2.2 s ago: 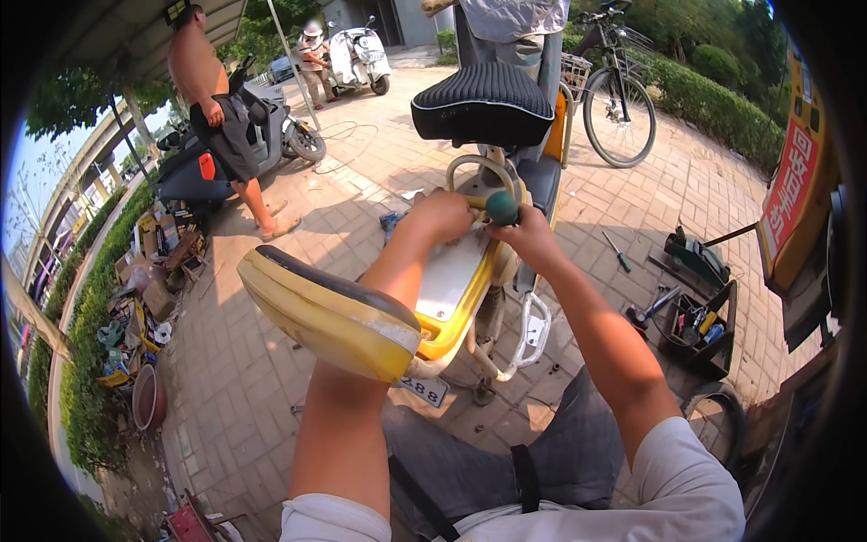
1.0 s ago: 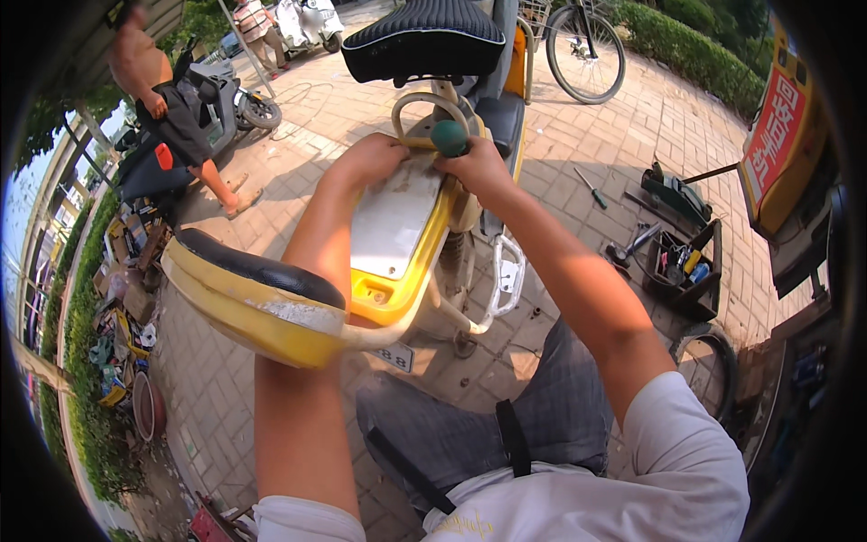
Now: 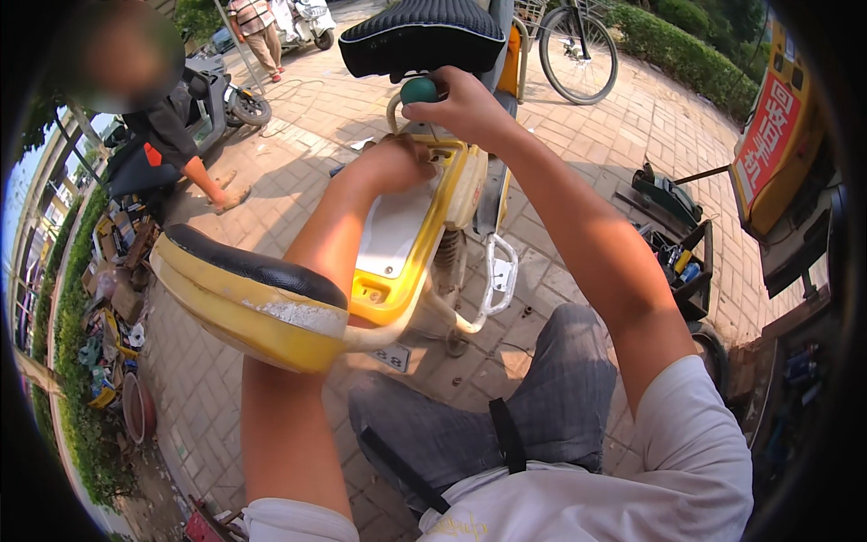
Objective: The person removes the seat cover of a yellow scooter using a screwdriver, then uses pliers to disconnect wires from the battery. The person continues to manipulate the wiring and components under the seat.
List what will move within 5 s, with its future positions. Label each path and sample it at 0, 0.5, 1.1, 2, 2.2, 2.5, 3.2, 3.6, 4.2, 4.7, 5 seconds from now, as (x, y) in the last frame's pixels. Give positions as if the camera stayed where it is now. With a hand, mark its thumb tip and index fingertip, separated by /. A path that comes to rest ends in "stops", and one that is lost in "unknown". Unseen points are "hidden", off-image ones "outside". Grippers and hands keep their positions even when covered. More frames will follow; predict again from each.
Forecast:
green ball-handled screwdriver: (420, 95) (362, 86) (370, 114) (386, 109) (386, 108) (363, 117) (363, 115) (364, 113) (350, 115) (339, 118) (336, 126)
left hand: (432, 169)/(423, 158) (442, 169)/(443, 142) (466, 175)/(471, 159) (463, 171)/(470, 161) (456, 175)/(464, 164) (403, 189)/(411, 185) (381, 143)/(378, 146) (374, 140)/(370, 145) (322, 117)/(322, 96) (323, 320)/(317, 290) (332, 390)/(330, 368)
right hand: (407, 111)/(428, 85) (351, 109)/(361, 63) (356, 121)/(360, 94) (372, 111)/(381, 92) (371, 111)/(381, 93) (355, 122)/(355, 102) (380, 109)/(376, 106) (364, 128)/(379, 122) (338, 125)/(345, 113) (340, 130)/(340, 122) (336, 134)/(339, 126)

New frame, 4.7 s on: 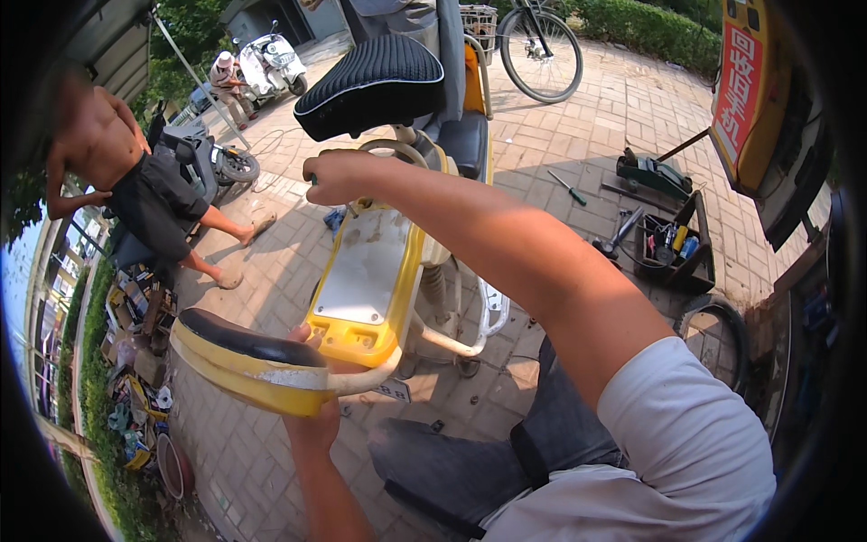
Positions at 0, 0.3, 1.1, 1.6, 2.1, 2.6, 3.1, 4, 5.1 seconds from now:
green ball-handled screwdriver: (313, 179) (312, 187) hidden hidden (333, 176) (329, 171) (336, 175) (346, 176) (431, 170)
left hand: (326, 366)/(317, 340) (336, 424)/(334, 407) (573, 126)/(556, 114) (307, 44)/(293, 39) (278, 401)/(279, 385) (350, 208)/(347, 201) (354, 201)/(350, 201) (352, 213)/(350, 205) (354, 206)/(353, 193)
right hand: (315, 191)/(315, 181) (312, 195)/(315, 185) (304, 227)/(308, 212) (318, 204)/(324, 189) (323, 187)/(333, 176) (322, 188)/(320, 168) (327, 199)/(331, 164) (342, 204)/(366, 189) (416, 196)/(421, 177)

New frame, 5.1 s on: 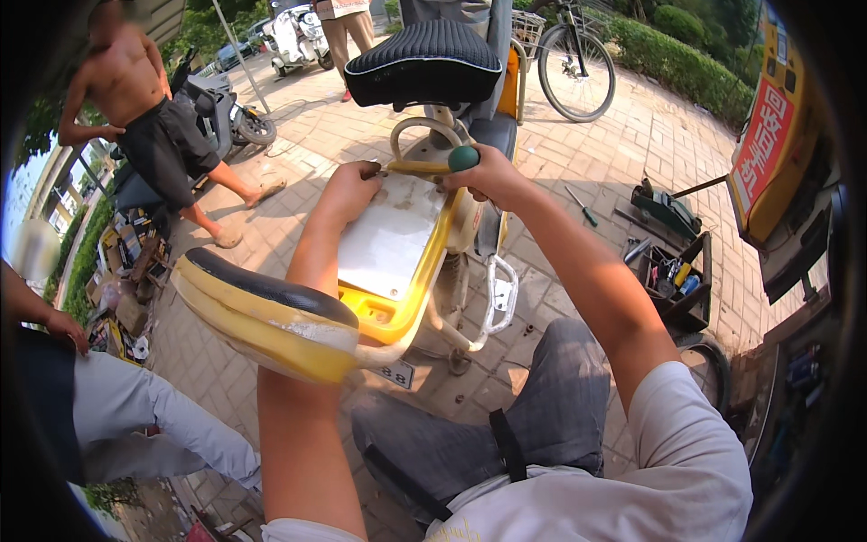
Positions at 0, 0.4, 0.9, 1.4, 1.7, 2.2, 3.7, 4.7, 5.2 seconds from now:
green ball-handled screwdriver: (463, 160) (459, 161) (458, 178) (404, 202) (377, 232) (361, 254) (422, 242) (404, 194) (496, 224)
white rectangular cover plate: (390, 236) (389, 232) (392, 233) (380, 256) (375, 272) (395, 246) (379, 220) (374, 225) (387, 215)
left hand: (378, 182)/(378, 170) (372, 176)/(373, 164) (377, 180)/(380, 181) (399, 180)/(396, 188) (382, 204)/(387, 190) (380, 186)/(383, 192) (367, 164)/(371, 180) stops
right hand: (445, 183)/(451, 165) (436, 181)/(442, 167) (431, 197)/(442, 179) (396, 223)/(394, 169) (370, 260)/(362, 201) (364, 281)/(352, 225) (428, 258)/(426, 200) (415, 175)/(400, 162) (479, 204)/(469, 205)

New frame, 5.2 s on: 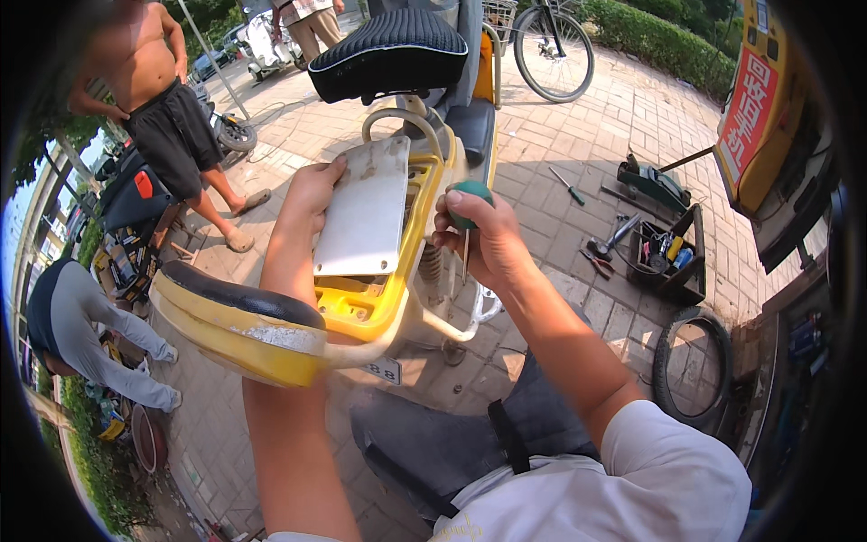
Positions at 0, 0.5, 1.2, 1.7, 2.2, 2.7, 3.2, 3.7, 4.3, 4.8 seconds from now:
green ball-handled screwdriver: (469, 209) (553, 222) (600, 231) (555, 266) (559, 277) (573, 329) hidden hidden hidden hidden
white rectangular cover plate: (364, 209) (377, 221) (592, 195) (534, 228) (538, 238) stops
bundle of multicolored wires with connectors: hidden hidden (381, 214) (381, 214) (381, 214) (381, 218) (367, 190) (358, 190) (362, 193) (368, 189)
left hand: (342, 157)/(350, 171) (364, 165)/(375, 175) (361, 156)/(359, 164) (366, 162)/(355, 168) (362, 176)/(354, 179) (364, 237)/(367, 220) (358, 182)/(360, 182) (349, 185)/(358, 175) (348, 203)/(356, 194) (355, 187)/(364, 182)
right hand: (452, 190)/(444, 192) (440, 237)/(414, 216) (591, 216)/(581, 211) (555, 252)/(551, 250) (556, 264)/(555, 265) (570, 306)/(578, 298) (405, 165)/(400, 158) (370, 196)/(368, 191) (374, 188)/(374, 185) (375, 179)/(371, 175)

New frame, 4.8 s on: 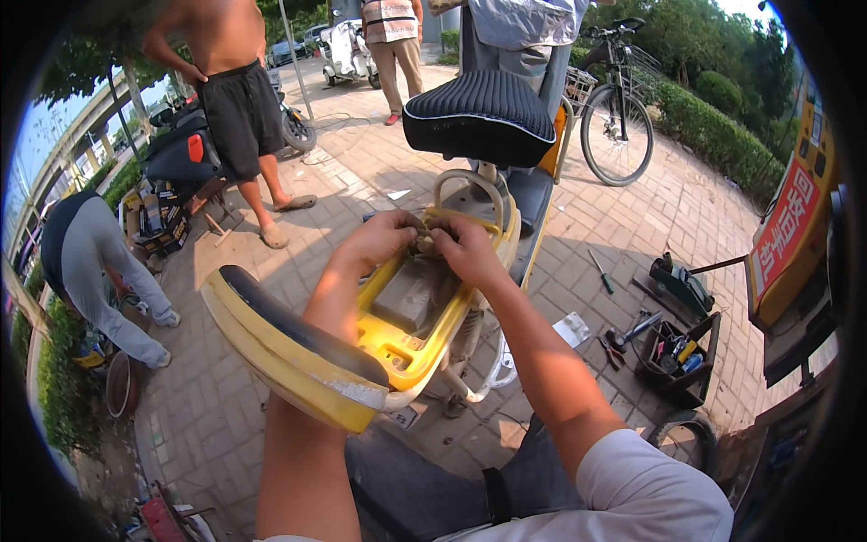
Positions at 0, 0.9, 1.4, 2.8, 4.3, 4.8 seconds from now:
left hand: (411, 233)/(420, 231) (422, 190)/(429, 218) (414, 195)/(418, 214) (417, 219)/(415, 223) (460, 259)/(432, 256) (460, 264)/(433, 255)
right hand: (433, 233)/(430, 226) (446, 215)/(442, 225) (435, 227)/(434, 225) (428, 239)/(432, 241) (455, 215)/(443, 238) (444, 221)/(437, 243)

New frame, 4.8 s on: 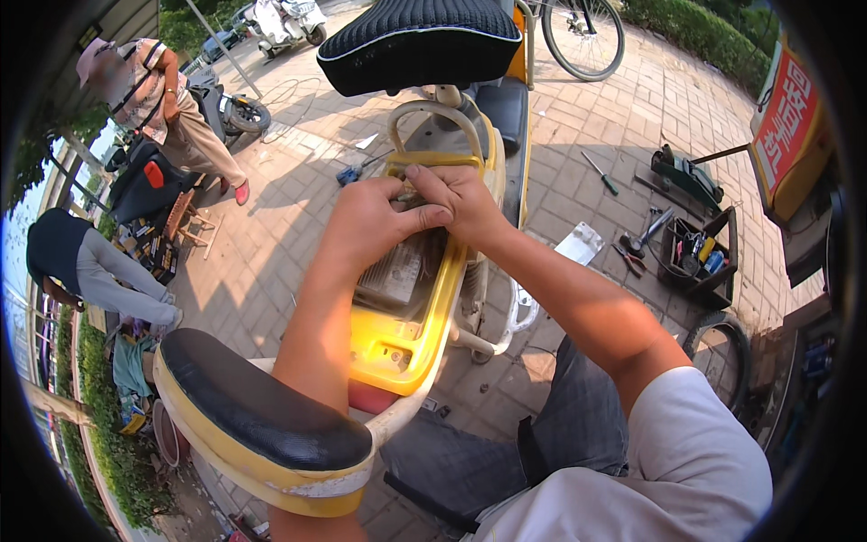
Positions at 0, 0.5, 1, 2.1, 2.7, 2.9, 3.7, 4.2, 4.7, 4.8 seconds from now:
left hand: (444, 216)/(410, 211) (422, 179)/(393, 185) (393, 204)/(397, 197) (384, 189)/(382, 182) (424, 189)/(413, 197) (403, 163)/(410, 195) (403, 166)/(401, 196) (454, 216)/(414, 211) (457, 205)/(409, 212) (456, 207)/(409, 210)
right hand: (412, 169)/(412, 195) (430, 152)/(424, 182) (431, 155)/(429, 167) (402, 172)/(398, 185) (402, 162)/(406, 192) (398, 160)/(405, 190) (409, 160)/(411, 189) (422, 165)/(422, 181) (426, 166)/(432, 176) (429, 160)/(432, 176)

